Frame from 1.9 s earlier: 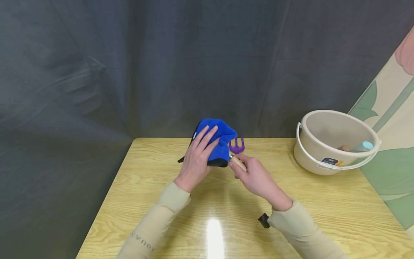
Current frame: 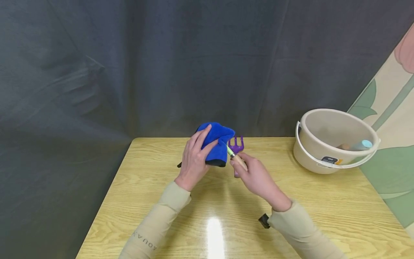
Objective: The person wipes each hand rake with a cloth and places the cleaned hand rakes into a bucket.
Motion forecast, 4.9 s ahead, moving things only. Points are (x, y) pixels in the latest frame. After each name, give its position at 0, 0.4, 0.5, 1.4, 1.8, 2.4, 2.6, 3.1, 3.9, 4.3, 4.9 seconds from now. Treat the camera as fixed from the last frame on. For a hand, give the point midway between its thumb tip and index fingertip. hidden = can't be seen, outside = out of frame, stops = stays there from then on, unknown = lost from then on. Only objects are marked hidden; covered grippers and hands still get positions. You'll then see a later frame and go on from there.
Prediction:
blue cloth with black trim: (217, 141) (216, 142) (216, 143) (218, 142) (217, 144) (217, 147) (216, 146) (210, 137) (219, 147) stops
green hand rake with wooden handle: (230, 151) (229, 166) (231, 166) (240, 144) (233, 148) (230, 153) (230, 153) (224, 164) (235, 149) (232, 154) (232, 153)
left hand: (223, 150) (225, 146) (225, 147) (221, 152) (224, 151) (223, 150) (223, 150) (217, 139) (221, 155) (222, 151) (223, 153)
right hand: (236, 163) (229, 166) (230, 165) (246, 157) (239, 157) (236, 165) (235, 164) (234, 174) (243, 160) (237, 166) (239, 165)

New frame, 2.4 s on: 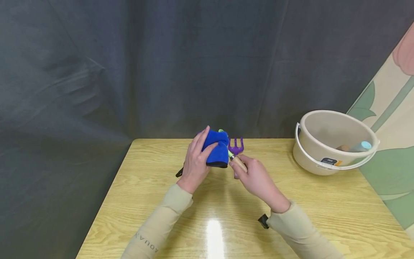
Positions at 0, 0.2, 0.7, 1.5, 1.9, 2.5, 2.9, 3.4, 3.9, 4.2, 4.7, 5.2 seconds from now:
blue cloth with black trim: (217, 147) (216, 147) (210, 138) (219, 148) (219, 147) (219, 147) (218, 148) stops
green hand rake with wooden handle: (230, 154) (230, 154) (223, 165) (235, 150) (231, 155) (232, 154) (234, 151) (229, 163) (232, 168) (235, 158) (235, 152) (232, 160)
left hand: (223, 151) (223, 150) (217, 140) (221, 156) (222, 152) (223, 154) (220, 154) (223, 151) (226, 153) (225, 156) (224, 155) (223, 153)
right hand: (236, 166) (234, 165) (234, 175) (243, 161) (236, 167) (239, 166) (241, 162) (235, 170) (232, 172) (239, 167) (242, 163) (235, 166)

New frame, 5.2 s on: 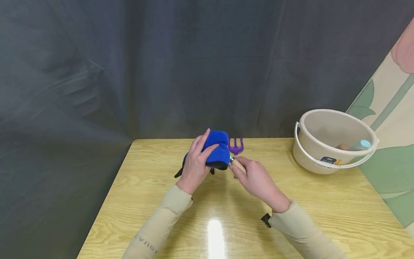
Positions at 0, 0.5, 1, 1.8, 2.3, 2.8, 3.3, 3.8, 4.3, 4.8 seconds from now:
blue cloth with black trim: (216, 149) (217, 149) (214, 154) (217, 150) (217, 150) (216, 149) (203, 143) (200, 142) (208, 144) (219, 153)
green hand rake with wooden handle: (231, 160) (232, 166) (217, 174) (231, 155) (231, 170) (234, 158) (245, 144) (231, 155) (226, 157) (223, 146)
left hand: (223, 152) (224, 151) (220, 152) (220, 156) (223, 152) (223, 155) (205, 144) (199, 146) (216, 151) (222, 155)
right hand: (234, 165) (233, 173) (226, 182) (237, 166) (229, 173) (236, 163) (253, 157) (240, 168) (235, 169) (232, 162)

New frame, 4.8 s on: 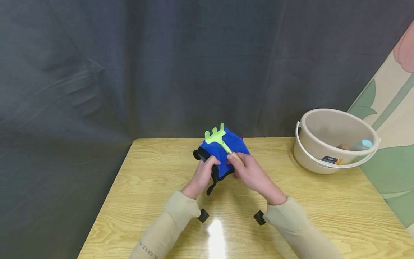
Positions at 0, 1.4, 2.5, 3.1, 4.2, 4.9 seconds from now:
blue cloth with black trim: (220, 153) (207, 139) (216, 147) (200, 135) (218, 146) (203, 135)
green hand rake with wooden handle: (224, 145) (224, 153) (223, 144) (224, 153) (221, 144) (222, 154)
left hand: (223, 155) (202, 136) (213, 140) (197, 131) (224, 151) (207, 136)

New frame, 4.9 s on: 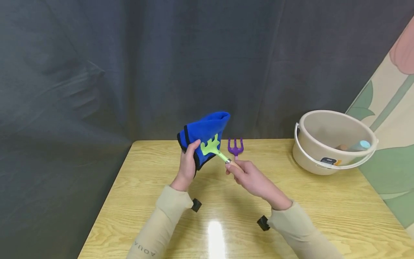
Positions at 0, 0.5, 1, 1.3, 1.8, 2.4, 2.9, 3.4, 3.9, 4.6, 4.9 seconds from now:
blue cloth with black trim: (202, 137) (207, 139) (218, 149) (211, 145) (200, 134) (208, 136) (219, 149) (202, 136) (208, 138) (207, 138) (216, 146)
green hand rake with wooden handle: (221, 155) (222, 153) (223, 145) (220, 148) (223, 153) (222, 157) (225, 146) (222, 154) (220, 156) (220, 154) (223, 147)
left hand: (206, 137) (209, 139) (219, 147) (212, 142) (202, 136) (213, 142) (219, 148) (204, 136) (210, 140) (203, 137) (211, 141)
right hand: (230, 170) (230, 167) (230, 160) (229, 163) (231, 169) (230, 170) (234, 162) (230, 168) (229, 170) (229, 168) (231, 163)

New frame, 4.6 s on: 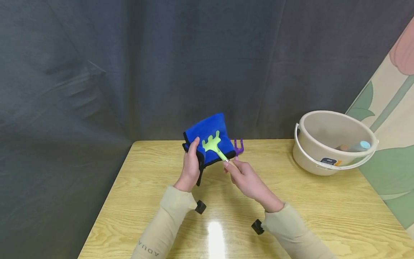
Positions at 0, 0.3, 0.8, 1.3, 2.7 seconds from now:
blue cloth with black trim: (208, 138) (216, 146) (207, 141) (207, 140) hidden
left hand: (203, 137) (212, 141) (205, 137) (207, 137) unknown

